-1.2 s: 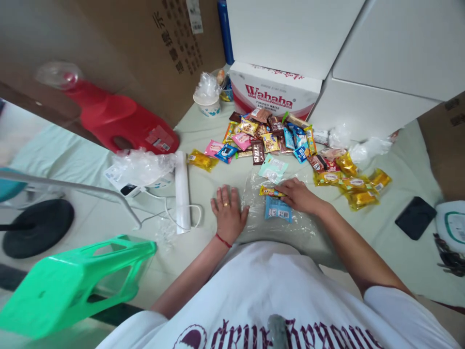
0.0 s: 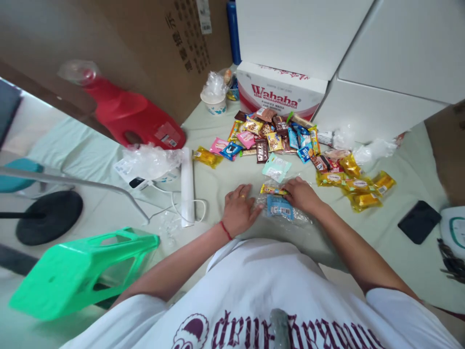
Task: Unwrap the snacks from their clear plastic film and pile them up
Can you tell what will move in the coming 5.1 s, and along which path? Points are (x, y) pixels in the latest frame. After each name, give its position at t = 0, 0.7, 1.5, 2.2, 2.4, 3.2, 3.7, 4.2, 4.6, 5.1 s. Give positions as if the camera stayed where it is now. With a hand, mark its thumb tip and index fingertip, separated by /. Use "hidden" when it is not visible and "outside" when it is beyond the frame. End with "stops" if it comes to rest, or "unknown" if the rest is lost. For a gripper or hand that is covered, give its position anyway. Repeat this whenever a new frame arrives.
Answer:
narrow yellow snack bar: (274, 191) (276, 203) (273, 211) (274, 211) (273, 212) (271, 210) (271, 208) (276, 207) (283, 213) (268, 208)
clear plastic film sheet: (283, 208) (276, 206) (275, 208) (275, 206) (274, 206) (270, 203) (273, 203) (279, 203) (287, 209) (280, 199)
left hand: (259, 206)/(255, 202) (253, 206)/(258, 201) (251, 224)/(254, 225) (255, 221)/(259, 223) (256, 212)/(260, 212) (262, 197)/(261, 201) (263, 196)/(264, 198) (270, 191)/(270, 192) (276, 196)/(274, 198) (268, 178)/(264, 180)
right hand: (283, 195)/(281, 191) (284, 208)/(277, 201) (284, 215)/(276, 209) (281, 215)/(274, 208) (278, 216)/(272, 209) (281, 210)/(277, 209) (282, 211)/(283, 214) (282, 209)/(282, 209) (294, 205)/(295, 212) (279, 215)/(272, 205)

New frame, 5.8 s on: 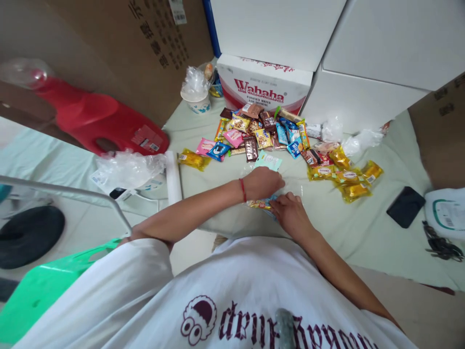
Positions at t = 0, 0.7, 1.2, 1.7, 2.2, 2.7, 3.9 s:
narrow yellow snack bar: (260, 205) (280, 209) (281, 204) (281, 201) (259, 203) (260, 199) (268, 191)
pale blue snack packet: (272, 201) (270, 199) (269, 198) (270, 198) (261, 194) (252, 197) (259, 196)
clear plastic film sheet: (279, 197) (273, 200) (281, 203) (280, 202) (255, 195) (245, 197) (258, 194)
left hand: (276, 187)/(273, 190) (267, 212)/(273, 209) (264, 212)/(281, 209) (267, 211)/(283, 205) (255, 215)/(267, 210) (243, 197)/(233, 187) (265, 207)/(267, 192)
right hand: (272, 209)/(269, 207) (289, 204)/(290, 184) (314, 220)/(306, 217) (301, 203)/(301, 205) (274, 200)/(268, 195) (273, 196)/(269, 192) (272, 213)/(264, 193)

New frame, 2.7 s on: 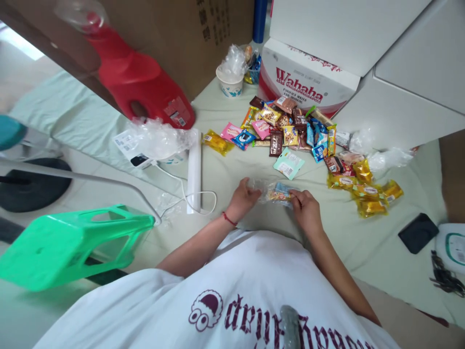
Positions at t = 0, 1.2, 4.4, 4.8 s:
narrow yellow snack bar: (278, 196) (289, 189) hidden hidden
pale blue snack packet: (280, 192) (285, 192) (430, 157) (430, 157)
clear plastic film sheet: (272, 191) (284, 190) (428, 155) (428, 155)
crinkled clear plastic film: (379, 162) (379, 162) hidden (323, 192)
left hand: (262, 190)/(251, 178) (281, 205)/(286, 190) (246, 201)/(247, 203) (316, 191)/(309, 188)
right hand: (293, 195)/(287, 191) (289, 212)/(286, 190) unknown

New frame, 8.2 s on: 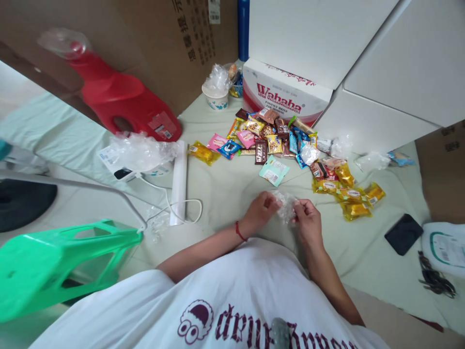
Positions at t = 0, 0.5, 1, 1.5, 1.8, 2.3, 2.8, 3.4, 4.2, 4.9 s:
crinkled clear plastic film: (286, 207) (290, 201) (286, 212) (282, 228) (295, 223) (291, 215) (292, 213) (286, 211) (277, 219) (278, 209)
left hand: (281, 201)/(272, 207) (257, 182)/(251, 188) (281, 214)/(284, 214) (284, 208)/(277, 190) (281, 200)/(276, 204) (258, 190)/(257, 194) (263, 173)/(263, 176) (273, 169)/(275, 163) (269, 203)/(274, 197) (259, 203)/(261, 184)
right hand: (294, 202)/(294, 206) (322, 206)/(323, 209) (291, 219)/(294, 191) (294, 225)/(286, 230) (314, 235)/(305, 238) (319, 255)/(310, 250) (322, 219)/(321, 220) (266, 235)/(258, 220) (298, 199)/(302, 191) (301, 157)/(302, 153)

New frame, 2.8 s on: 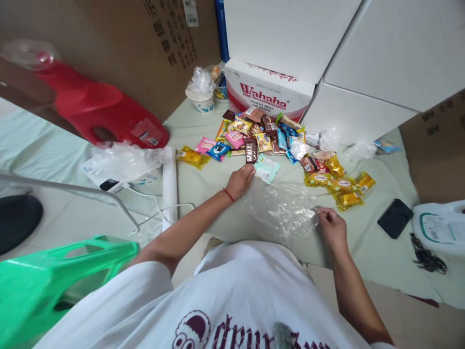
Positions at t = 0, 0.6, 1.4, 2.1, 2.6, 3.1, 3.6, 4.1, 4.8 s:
crinkled clear plastic film: (285, 208) (277, 209) (271, 217) (268, 203) stops
blue cracker packet: (292, 156) (292, 156) (292, 156) (291, 154) (295, 143) (263, 199) (263, 199) hidden hidden
blue cracker packet: (282, 140) (282, 140) (282, 140) (282, 140) (284, 143) (286, 146) (291, 168) (266, 202) (266, 202)
light blue cracker packet: hidden hidden hidden hidden hidden hidden hidden (290, 158) (298, 153)
left hand: (254, 172)/(254, 175) (263, 167)/(264, 160) (262, 201)/(267, 194) (253, 202)/(253, 183) (253, 201)/(252, 183) (252, 200)/(252, 182) (247, 195)/(251, 181) stops
right hand: (316, 211)/(315, 213) (262, 233)/(253, 219) (291, 195)/(294, 186) (290, 152)/(291, 149) (305, 150)/(303, 148) (282, 162)/(285, 159) (291, 164)/(294, 168) (290, 187)/(290, 189) (301, 162)/(302, 159)

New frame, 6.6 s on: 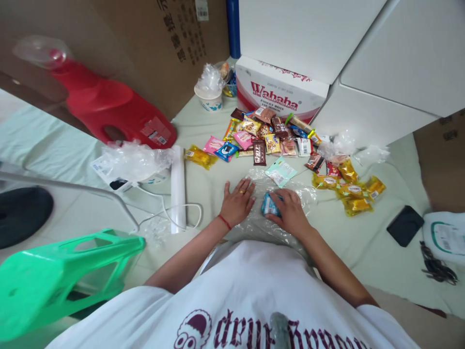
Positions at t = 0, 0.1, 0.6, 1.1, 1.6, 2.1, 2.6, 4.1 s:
crinkled clear plastic film: (276, 209) (276, 209) (278, 211) (283, 204) (286, 205) (277, 202) (272, 202) (291, 202)
blue cracker packet: (270, 207) (270, 207) (270, 207) (276, 206) (276, 206) (279, 208) (272, 205) (286, 204)
light blue cracker packet: (272, 204) (276, 204) (277, 206) (279, 206) (279, 204) (281, 205) (275, 204) (290, 202)
left hand: (254, 198)/(257, 184) (251, 199)/(253, 184) (239, 234)/(247, 229) (257, 188)/(254, 190) (257, 187)/(266, 182) (272, 212)/(280, 209) (252, 190)/(247, 185) (291, 224)/(297, 214)
right hand: (269, 214)/(271, 194) (280, 217)/(278, 200) (299, 250)/(292, 247) (310, 215)/(307, 217) (289, 185)/(295, 173) (287, 206)/(278, 200) (282, 220)/(270, 210) (300, 208)/(291, 207)

